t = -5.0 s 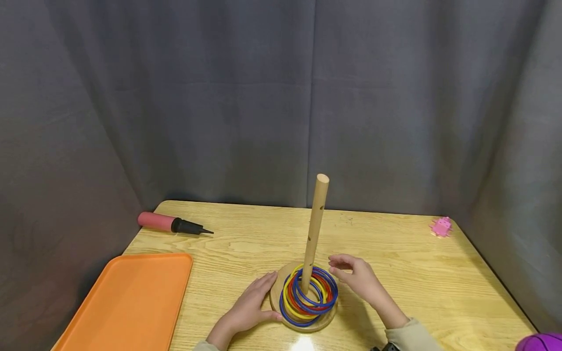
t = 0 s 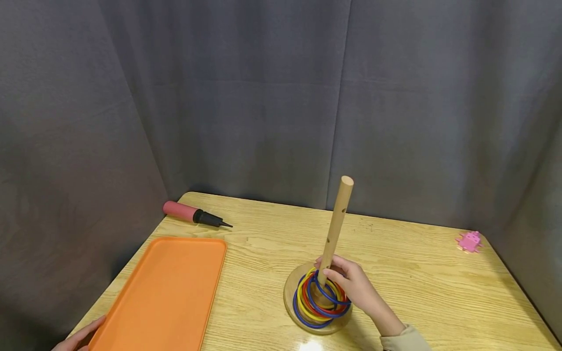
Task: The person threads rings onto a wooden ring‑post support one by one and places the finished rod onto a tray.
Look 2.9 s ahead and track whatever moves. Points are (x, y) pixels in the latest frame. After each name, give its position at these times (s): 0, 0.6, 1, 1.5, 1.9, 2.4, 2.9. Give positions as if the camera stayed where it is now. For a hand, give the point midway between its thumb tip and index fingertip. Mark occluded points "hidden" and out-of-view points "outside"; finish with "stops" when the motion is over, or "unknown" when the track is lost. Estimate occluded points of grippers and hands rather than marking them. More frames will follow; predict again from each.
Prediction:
orange plastic tray: hidden (173, 295) (204, 291) (230, 289) (250, 287) (285, 289) (307, 290)
wooden ring post with colored rings: (326, 267) (326, 267) (326, 267) (333, 255) (331, 250) stops
blue plastic ring: (330, 293) (330, 293) (330, 293) (338, 284) (336, 276) stops
right hand: (317, 260) (317, 260) (318, 260) (324, 250) (322, 245) stops

